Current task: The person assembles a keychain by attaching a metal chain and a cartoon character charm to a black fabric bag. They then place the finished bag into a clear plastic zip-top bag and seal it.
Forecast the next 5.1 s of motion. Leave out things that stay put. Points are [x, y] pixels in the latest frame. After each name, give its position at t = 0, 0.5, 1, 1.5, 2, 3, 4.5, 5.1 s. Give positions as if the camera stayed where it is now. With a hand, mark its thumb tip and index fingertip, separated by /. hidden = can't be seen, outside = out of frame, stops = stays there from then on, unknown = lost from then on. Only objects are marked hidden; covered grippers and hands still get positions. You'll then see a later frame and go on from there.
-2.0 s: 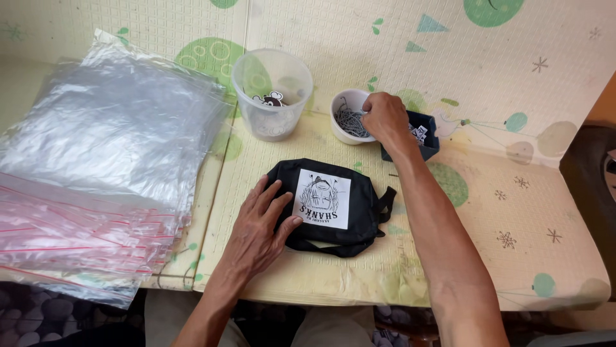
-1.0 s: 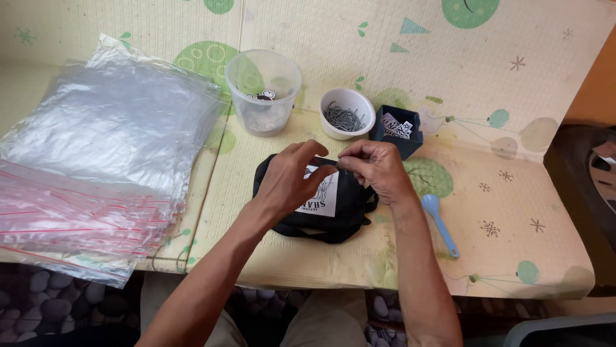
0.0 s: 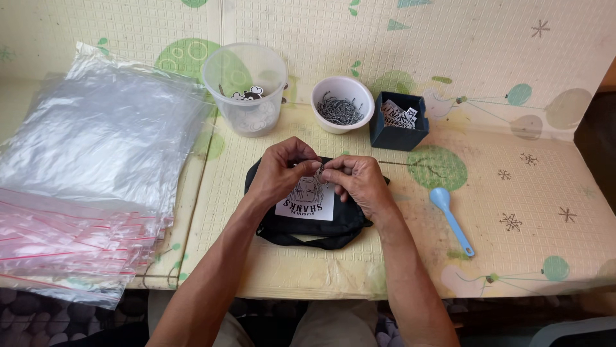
left hand: [321, 164]/[316, 159] [322, 163]/[314, 160] [326, 157]/[318, 157] [319, 153]/[309, 152] [316, 153]/[306, 151] [324, 164]/[315, 147] [315, 157]/[304, 143] [323, 154]/[311, 149]
right hand: [321, 172]/[322, 168] [319, 172]/[319, 167] [323, 166]/[322, 164] [324, 169]/[325, 165] [326, 170]/[329, 166] [332, 164]/[335, 166] [326, 175]/[333, 169] [318, 169]/[329, 148]

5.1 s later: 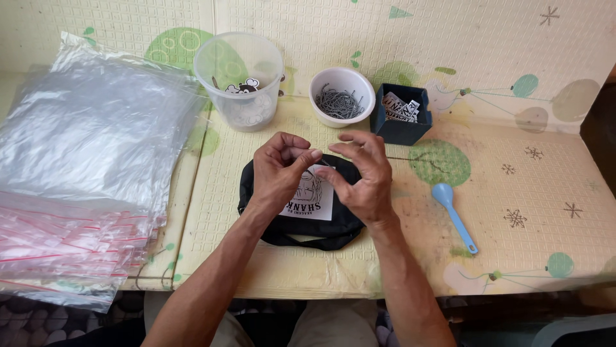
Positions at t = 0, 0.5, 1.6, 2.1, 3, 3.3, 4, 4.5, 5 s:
small metal ball chain: [324, 162] [321, 157] [397, 231] [390, 238] [372, 221] [371, 220] [350, 243] [356, 239] [349, 238]
left hand: [322, 151]/[310, 146] [320, 148]/[309, 147] [363, 231]/[371, 216] [353, 226]/[358, 219] [347, 206]/[347, 193] [345, 207]/[349, 199] [338, 224]/[345, 219] [337, 238]/[344, 237] [339, 232]/[345, 230]
right hand: [317, 166]/[329, 144] [324, 155]/[321, 156] [394, 231]/[392, 233] [391, 239]/[387, 239] [375, 222]/[376, 223] [376, 224]/[375, 225] [351, 251]/[350, 257] [360, 241]/[359, 244] [354, 239]/[352, 244]

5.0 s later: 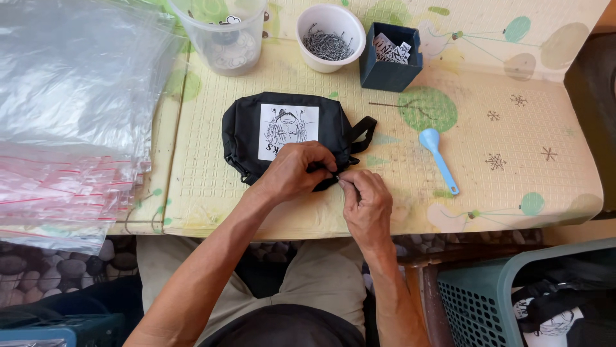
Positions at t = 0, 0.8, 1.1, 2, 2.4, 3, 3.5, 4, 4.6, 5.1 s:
small metal ball chain: [338, 177] [338, 178] [336, 176] [334, 176] [336, 176] hidden hidden [335, 168] stops
left hand: [328, 173]/[334, 171] [327, 171]/[332, 173] [326, 171]/[333, 175] [328, 174]/[332, 175] [331, 173]/[329, 172] [332, 169]/[329, 173] [334, 168]/[332, 165] [330, 165]/[326, 156] [334, 166]/[330, 151] [333, 160]/[331, 154]
right hand: [343, 178]/[341, 183] [342, 178]/[340, 182] [341, 176]/[338, 181] [337, 174]/[338, 175] [337, 175]/[339, 176] [340, 173]/[343, 173] [342, 173]/[338, 175] [338, 172]/[339, 166] [339, 164]/[335, 166] [335, 167]/[334, 167]

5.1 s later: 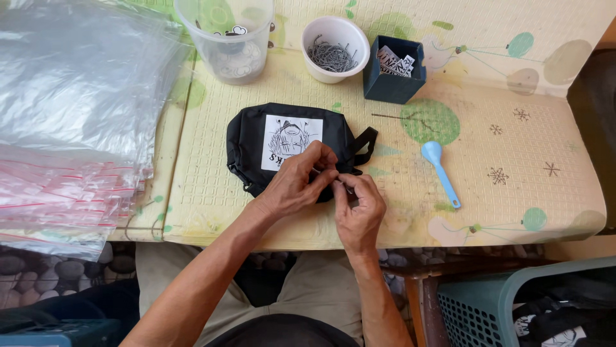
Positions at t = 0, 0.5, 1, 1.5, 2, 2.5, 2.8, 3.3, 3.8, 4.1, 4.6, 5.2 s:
right hand: [337, 179]/[336, 179] [339, 178]/[338, 179] [348, 184]/[341, 172] [337, 182]/[336, 175] [347, 187]/[341, 180] [344, 188]/[337, 183] [345, 187]/[334, 178] [334, 184]/[334, 178] [340, 180]/[337, 181] [339, 179]/[337, 181] [344, 183]/[343, 174] [336, 181]/[332, 175]

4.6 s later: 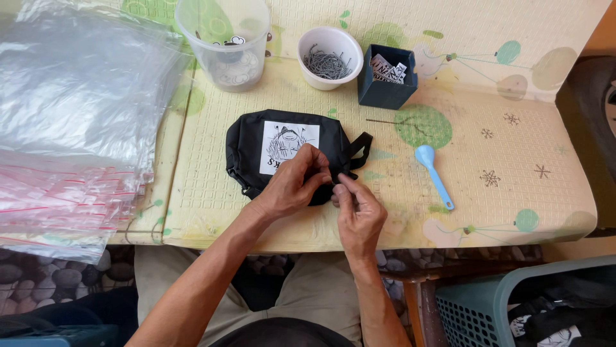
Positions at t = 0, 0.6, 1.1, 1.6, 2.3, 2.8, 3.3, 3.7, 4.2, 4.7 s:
right hand: [340, 186]/[339, 177] [332, 184]/[328, 178] [341, 186]/[338, 173] [342, 192]/[338, 196] [329, 189]/[353, 172] [332, 184]/[331, 176] [334, 184]/[334, 177] [334, 182]/[332, 180] [337, 184]/[334, 185] [337, 186]/[334, 188]

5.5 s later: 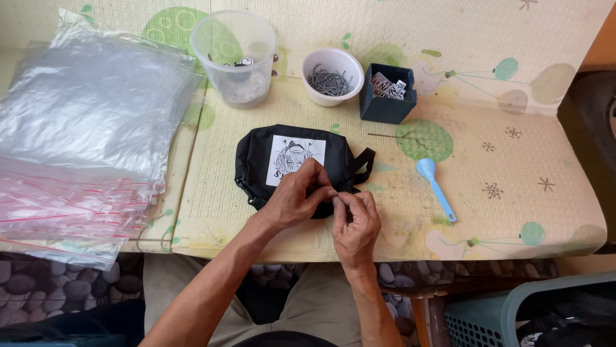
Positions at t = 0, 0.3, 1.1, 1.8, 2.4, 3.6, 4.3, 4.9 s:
cartoon character charm: [244, 63] [244, 63] [244, 63] [244, 63] [244, 63] [244, 63] [245, 56] [247, 50]
left hand: [333, 190]/[326, 185] [334, 191]/[327, 185] [333, 193]/[327, 188] [332, 195]/[327, 188] [332, 192]/[324, 187] [323, 170]/[317, 164] [234, 53]/[239, 58] [237, 54]/[231, 59]
right hand: [338, 195]/[336, 198] [341, 194]/[339, 198] [341, 206]/[341, 200] [344, 204]/[344, 207] [347, 202]/[338, 195] stops

